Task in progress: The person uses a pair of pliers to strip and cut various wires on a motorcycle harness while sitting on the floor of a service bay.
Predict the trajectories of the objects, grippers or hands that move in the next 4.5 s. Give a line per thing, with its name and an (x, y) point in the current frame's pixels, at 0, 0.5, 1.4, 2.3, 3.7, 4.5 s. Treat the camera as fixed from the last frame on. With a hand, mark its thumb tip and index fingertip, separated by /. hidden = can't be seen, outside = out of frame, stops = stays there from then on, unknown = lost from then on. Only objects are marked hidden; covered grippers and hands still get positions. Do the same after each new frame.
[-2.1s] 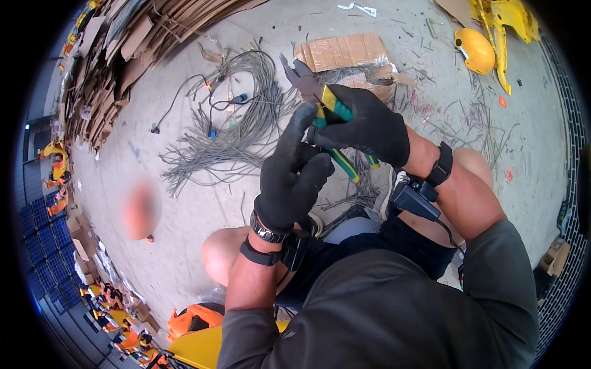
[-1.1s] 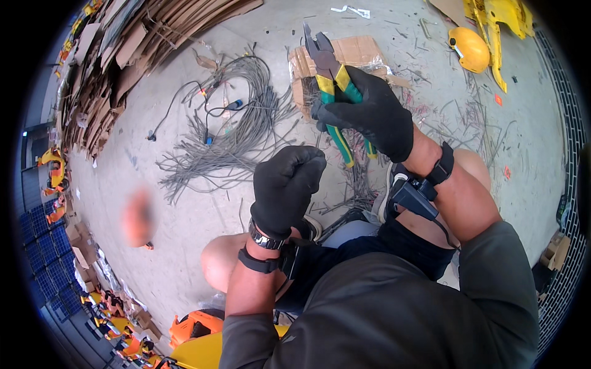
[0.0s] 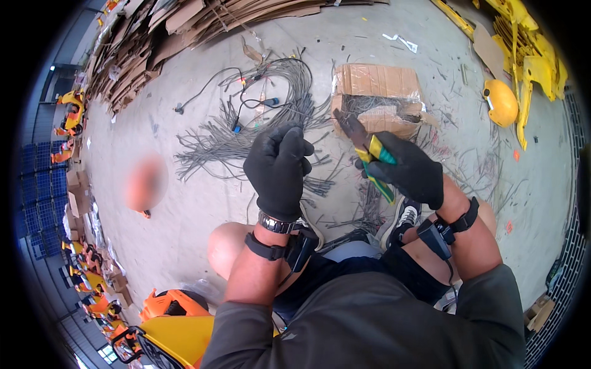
pliers with green and yellow handles: (369, 151) (357, 162) (371, 146) (361, 154) (367, 156) (366, 151)
short thin grey wire: (304, 129) (304, 130) (331, 129) (329, 143) (342, 152) (347, 155)
left hand: (294, 131)/(298, 128) (299, 138)/(298, 132) (332, 152)/(324, 133) (337, 154)/(338, 161) (338, 159)/(339, 159) (342, 164)/(341, 167)
right hand: (370, 169)/(368, 146) (355, 182)/(354, 159) (371, 162)/(370, 133) (370, 166)/(362, 143) (369, 175)/(363, 148) (367, 169)/(363, 142)

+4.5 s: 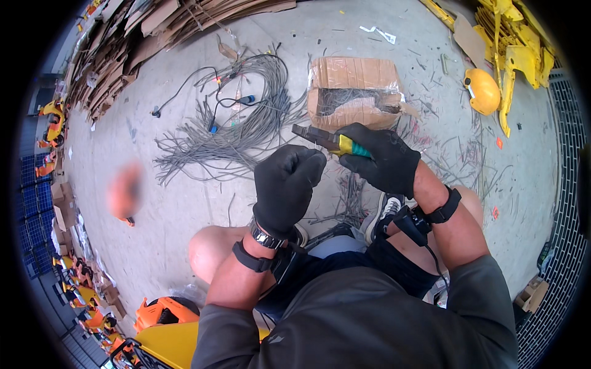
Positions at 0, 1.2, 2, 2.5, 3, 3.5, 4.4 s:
short thin grey wire: (324, 150) (298, 125) (307, 134) (319, 144) (319, 149) (323, 149) (311, 189)
left hand: (319, 160)/(318, 164) (293, 150)/(299, 125) (305, 148)/(299, 127) (310, 148)/(316, 151) (308, 149)/(314, 155) (313, 150)/(319, 154) (329, 175)/(329, 187)

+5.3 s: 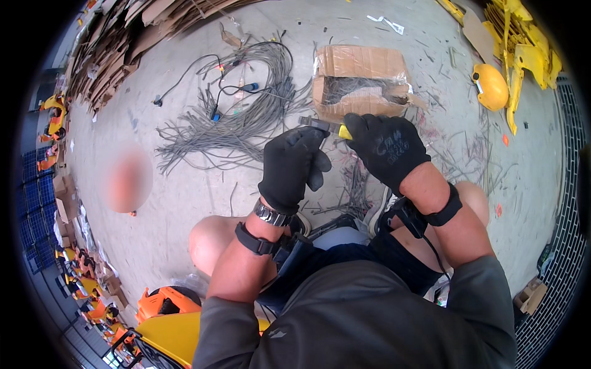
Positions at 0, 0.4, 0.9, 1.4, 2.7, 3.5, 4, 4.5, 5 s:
pliers with green and yellow handles: (344, 132) (343, 131) (340, 138) (343, 140) (353, 121) (350, 132) (355, 124) (355, 134) (356, 127)
short thin grey wire: (324, 141) (324, 137) (322, 140) (323, 143) (324, 137) (274, 108) (330, 140) (306, 143) (328, 151)
left hand: (317, 133)/(326, 138) (316, 131)/(330, 136) (303, 138)/(317, 146) (305, 141)/(318, 148) (313, 160)/(324, 169) (278, 122)/(288, 115) (312, 146)/(325, 135) (318, 156)/(328, 143) (318, 157)/(326, 129)
right hand: (362, 139)/(353, 123) (363, 138)/(353, 119) (346, 147)/(346, 129) (344, 157)/(343, 131) (352, 139)/(351, 110) (351, 148)/(350, 132) (348, 144)/(338, 111) (346, 156)/(335, 124) (345, 155)/(336, 118)

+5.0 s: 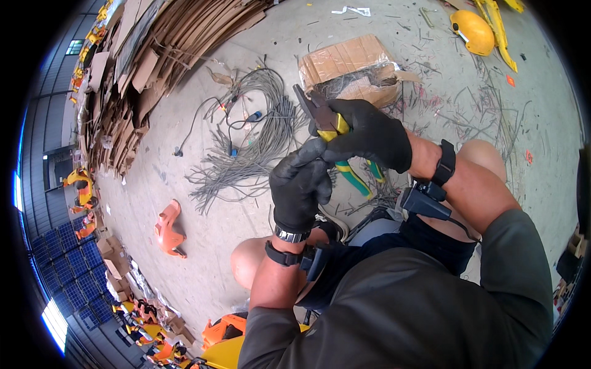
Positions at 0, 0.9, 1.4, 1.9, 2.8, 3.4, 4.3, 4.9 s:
pliers with green and yellow handles: (334, 130) (338, 123) (338, 126) (347, 109) (340, 117) (330, 127) (336, 143) (336, 141)
short thin grey wire: (319, 159) (307, 150) (288, 171) (304, 161) (328, 145) (291, 138) (299, 144) (306, 148)
left hand: (314, 166)/(315, 140) (289, 155)/(297, 141) (306, 155)/(310, 140) (237, 152)/(243, 139) (321, 151)/(321, 143) (283, 143)/(292, 139) (291, 153)/(303, 162) (296, 154)/(309, 160)
right hand: (330, 158)/(316, 128) (327, 142)/(318, 123) (328, 149)/(321, 115) (335, 129)/(330, 99) (330, 144)/(329, 104) (333, 150)/(336, 146) (343, 161)/(336, 141) (344, 157)/(334, 135)

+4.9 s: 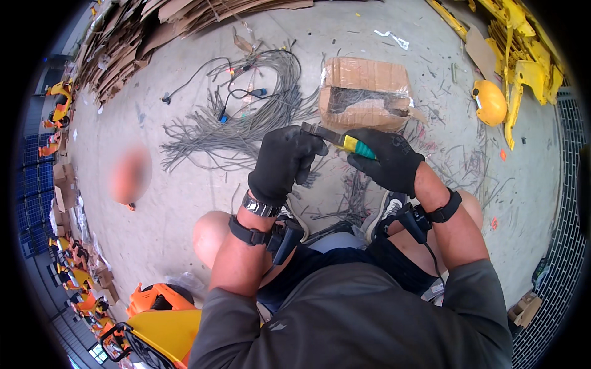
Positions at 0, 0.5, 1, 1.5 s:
pliers with green and yellow handles: (349, 144) (353, 145) (352, 137) (398, 106)
short thin grey wire: (321, 139) (333, 147) (327, 146) hidden
left hand: (312, 140)/(321, 151) (323, 149)/(329, 148) (320, 149)/(324, 153) (294, 132)/(303, 130)
right hand: (352, 161)/(349, 138) (351, 164)/(355, 149) (348, 156)/(352, 138) (389, 122)/(391, 118)

